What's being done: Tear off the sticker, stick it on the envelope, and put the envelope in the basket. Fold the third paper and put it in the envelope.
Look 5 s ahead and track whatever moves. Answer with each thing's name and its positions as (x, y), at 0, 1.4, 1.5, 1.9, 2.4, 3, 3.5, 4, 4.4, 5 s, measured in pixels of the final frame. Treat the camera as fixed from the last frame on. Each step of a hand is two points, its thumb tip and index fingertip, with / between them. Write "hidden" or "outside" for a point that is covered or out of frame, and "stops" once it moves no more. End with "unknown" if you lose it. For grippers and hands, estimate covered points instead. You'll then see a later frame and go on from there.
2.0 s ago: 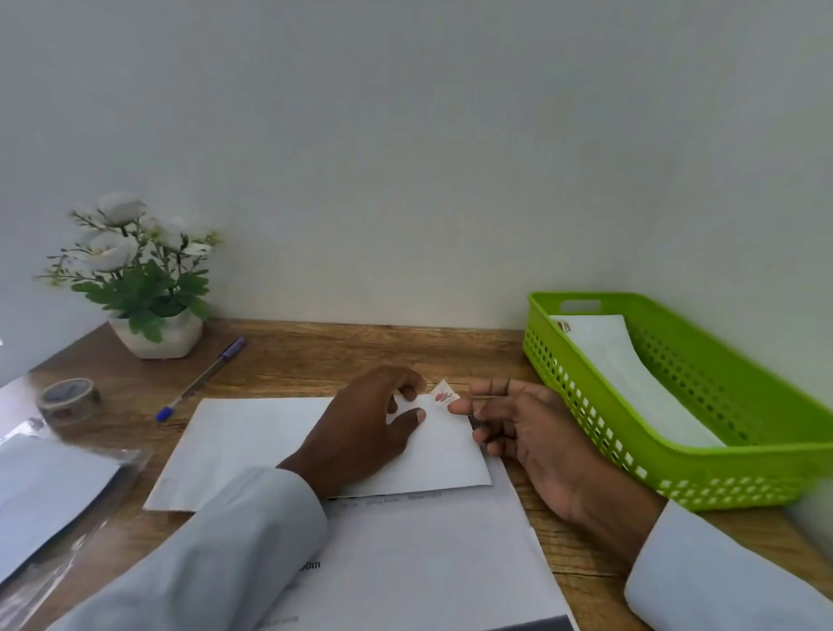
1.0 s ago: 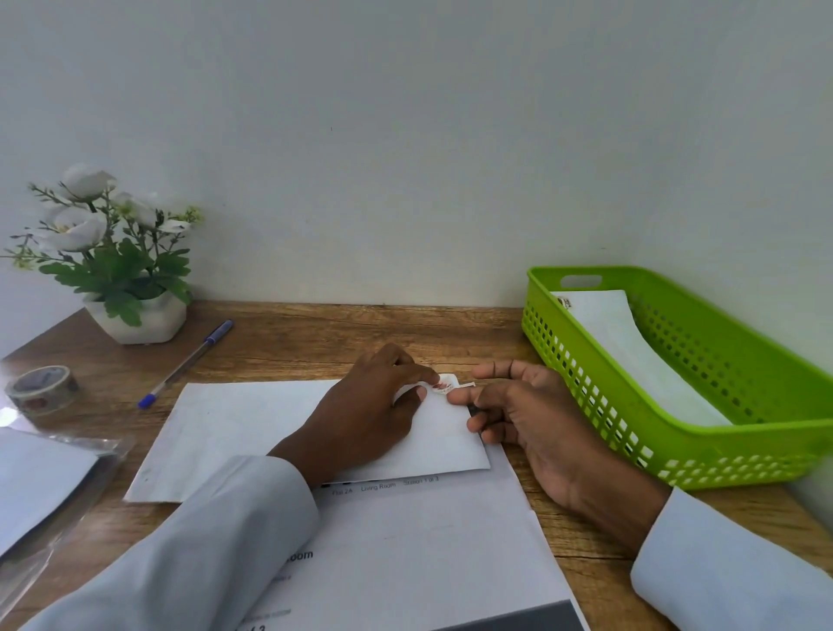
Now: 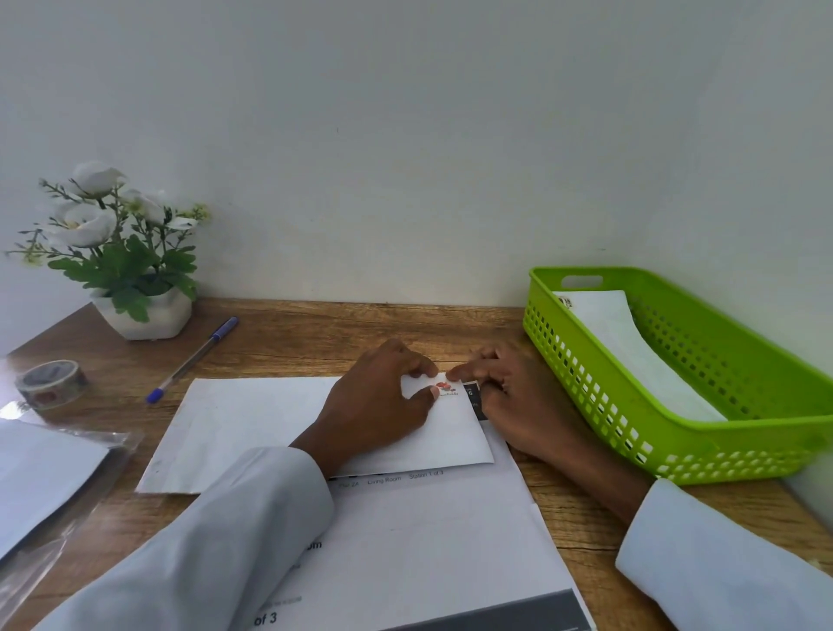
small sticker with red print: (446, 388) (445, 388) (447, 388) (445, 383) (443, 377) (447, 147) (584, 82) (571, 254) (562, 274) (561, 273)
plain white envelope: (319, 428) (323, 427) (324, 427) (327, 424) (321, 423) (417, 346) (652, 243) (617, 337) (609, 351) (638, 340)
left hand: (437, 385)/(439, 370) (435, 386)/(425, 359) (434, 386)/(424, 358) (401, 376)/(414, 364) (393, 352)/(388, 365) (402, 208)/(404, 225) (574, 162)/(570, 171) (577, 287)/(556, 278) (569, 308)/(549, 281) (443, 390)/(418, 362)
right hand: (490, 382)/(448, 373) (488, 387)/(441, 382) (486, 386)/(442, 372) (483, 393)/(437, 389) (495, 366)/(466, 342) (497, 277)/(488, 271) (716, 136)/(723, 127) (660, 298)/(667, 297) (671, 303)/(665, 300) (509, 326)/(508, 323)

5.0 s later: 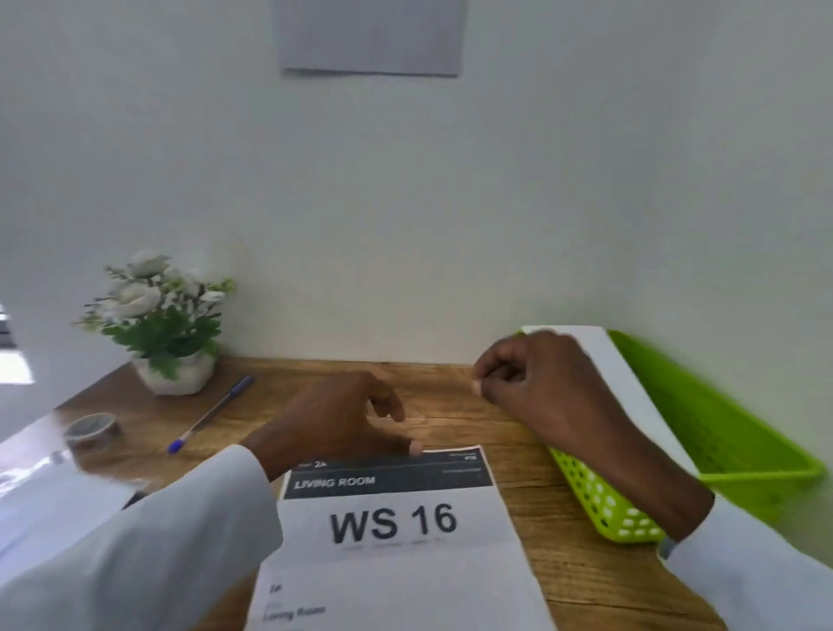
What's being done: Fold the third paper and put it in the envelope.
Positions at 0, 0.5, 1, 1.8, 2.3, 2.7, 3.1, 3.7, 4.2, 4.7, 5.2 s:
printed WS 16 paper sheet: (401, 572) (375, 581) (367, 523) (351, 466) (365, 455) (347, 448) (356, 454) (341, 431) (343, 429) (342, 438) (335, 419)
left hand: (420, 445)/(402, 419) (343, 489)/(334, 430) (330, 446)/(289, 373) (289, 406)/(277, 370) (303, 426)/(318, 402) (275, 392)/(296, 387) (316, 430)/(322, 406) (313, 435)/(316, 390) (310, 413)/(305, 404) (334, 431)/(340, 419) (298, 409)/(289, 380)
right hand: (476, 386)/(474, 384) (392, 460)/(387, 466) (404, 418)/(401, 423) (410, 420)/(406, 405) (427, 412)/(422, 396) (432, 411)/(423, 399) (435, 402)/(425, 394) (400, 431)/(408, 387) (414, 411)/(422, 403) (393, 437)/(385, 429) (424, 405)/(442, 381)

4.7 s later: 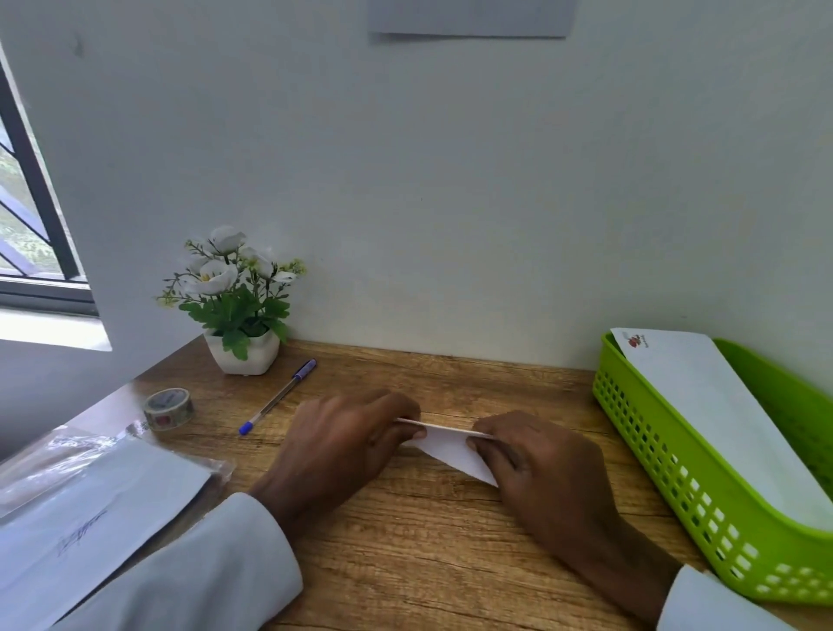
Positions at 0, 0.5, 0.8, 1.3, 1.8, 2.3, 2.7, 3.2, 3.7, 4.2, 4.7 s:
printed WS 16 paper sheet: (449, 445) (436, 421) (442, 449) (442, 448) (446, 450) (455, 495) stops
white envelope with signature: (78, 523) (78, 523) (78, 523) (78, 523) (78, 523) (78, 523) outside outside outside outside (124, 486)
left hand: (422, 430)/(424, 417) (376, 401)/(368, 369) (386, 427)/(388, 413) (428, 453)/(442, 415) (422, 461)/(407, 407) (317, 473)/(301, 393) outside outside outside outside (189, 528)/(134, 389)
right hand: (479, 442)/(470, 431) (511, 408)/(530, 383) (509, 441)/(518, 408) (455, 458)/(439, 420) (470, 458)/(486, 409) (292, 459)/(302, 420) (149, 491)/(179, 449) (135, 513)/(175, 431) (174, 508)/(173, 450) (159, 489)/(177, 427) (216, 429)/(222, 390)

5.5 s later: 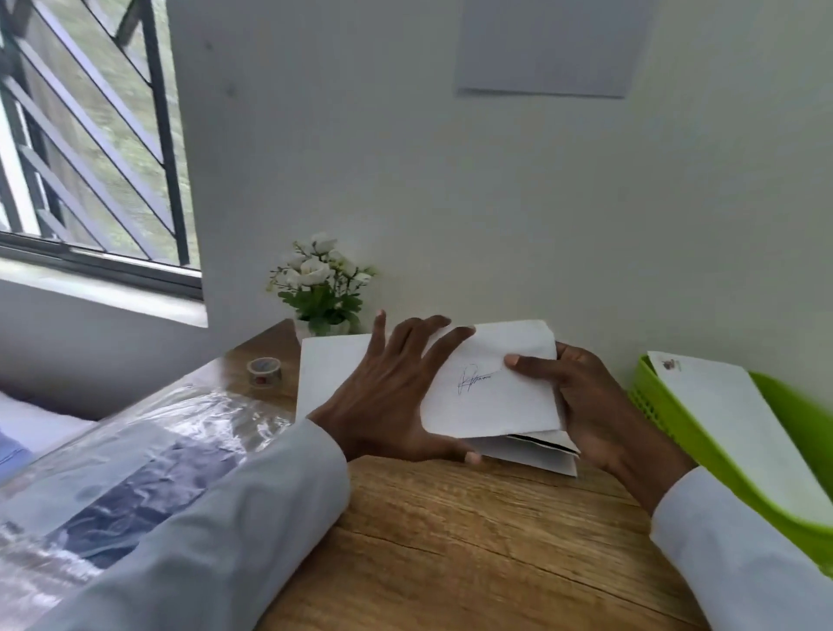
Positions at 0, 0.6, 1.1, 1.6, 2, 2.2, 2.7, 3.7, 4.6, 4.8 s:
printed WS 16 paper sheet: (521, 449) (521, 449) (521, 449) (486, 437) (493, 449) (497, 449) (520, 406) (498, 401) (526, 438) (522, 437)
white envelope with signature: (436, 384) (442, 381) (406, 348) (381, 356) (389, 373) (389, 374) (376, 359) (351, 344) (395, 374) (395, 374)
left hand: (477, 456)/(467, 325) (456, 440)/(443, 327) (423, 392)/(401, 316) (390, 404)/(384, 323) (394, 421)/(400, 341) (394, 423)/(401, 342) (380, 403)/(382, 324) (354, 384)/(354, 308) (378, 409)/(414, 337) (379, 407)/(412, 336)
right hand: (506, 364)/(500, 352) (507, 372)/(492, 363) (537, 352)/(528, 351) (487, 448)/(495, 413) (494, 459)/(503, 431) (496, 461)/(504, 430) (520, 421)/(515, 396) (514, 409)/(503, 393) (499, 411)/(490, 364) (504, 408)/(503, 353)

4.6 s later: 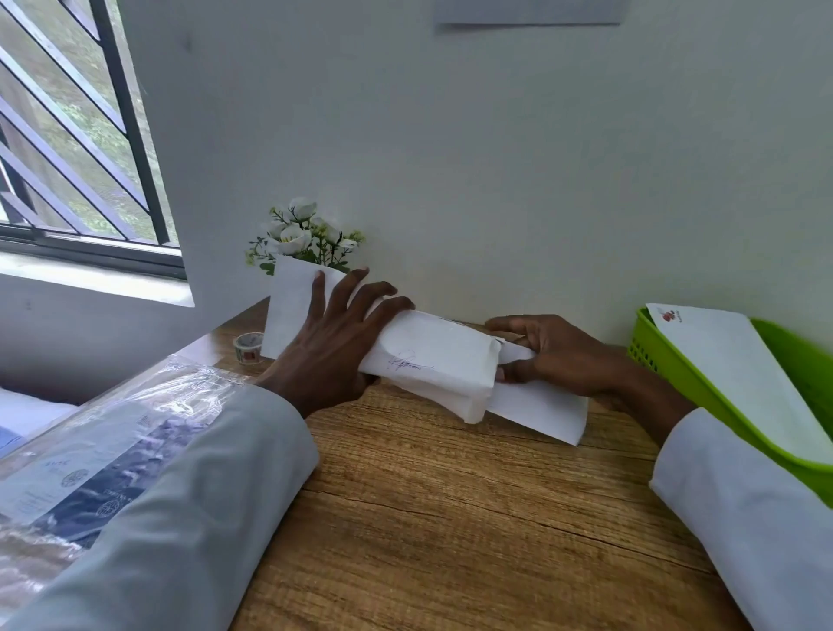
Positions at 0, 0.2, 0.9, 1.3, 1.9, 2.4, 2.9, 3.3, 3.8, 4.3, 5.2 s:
printed WS 16 paper sheet: (521, 397) (516, 396) (512, 370) hidden hidden hidden hidden hidden hidden hidden hidden
white envelope with signature: (384, 341) (384, 341) (387, 340) (396, 343) (386, 337) (417, 310) (471, 421) (476, 437) (472, 442) (484, 443) (496, 469)
left hand: (369, 377)/(401, 301) (370, 375)/(398, 300) (391, 380)/(400, 296) (411, 383)/(418, 300) (419, 374)/(419, 293) (470, 327)/(424, 240) (435, 303)/(464, 291) (440, 327)/(472, 327) (423, 327)/(443, 314) (447, 341)/(447, 300) (455, 338)/(447, 335)
right hand: (493, 372)/(482, 325) (497, 369)/(495, 313) (507, 361)/(510, 313) (493, 349)/(506, 296) (490, 340)/(502, 287) (515, 278)/(518, 252) (526, 294)/(522, 267) (517, 308)/(508, 305) (513, 284)/(504, 281) (494, 319)/(497, 284) (470, 331)/(465, 326)

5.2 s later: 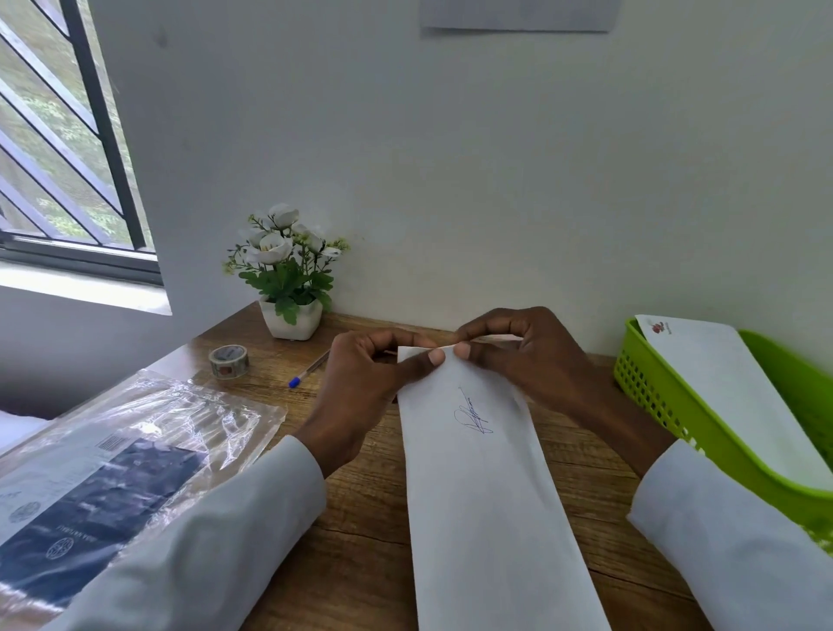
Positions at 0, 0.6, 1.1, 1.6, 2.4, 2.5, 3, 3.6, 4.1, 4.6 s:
white envelope with signature: (484, 494) (449, 487) (457, 505) (552, 507) (484, 510) (480, 513) (445, 507) (440, 491) (492, 490) (513, 448)
left hand: (442, 356)/(434, 351) (417, 329)/(415, 335) (415, 323)/(424, 340) (423, 350)/(429, 345) (443, 362)/(441, 351) (448, 364)/(444, 353) (434, 356)/(432, 357) (396, 332)/(404, 335) (414, 352)/(436, 318) (400, 326)/(403, 326)
right hand: (457, 347)/(452, 342) (481, 344)/(481, 347) (404, 331)/(417, 360) (461, 353)/(460, 347) (450, 351)/(446, 350) (447, 358)/(444, 363) (452, 357)/(452, 370) (491, 347)/(485, 354) (471, 361)/(469, 369) (482, 347)/(475, 363)

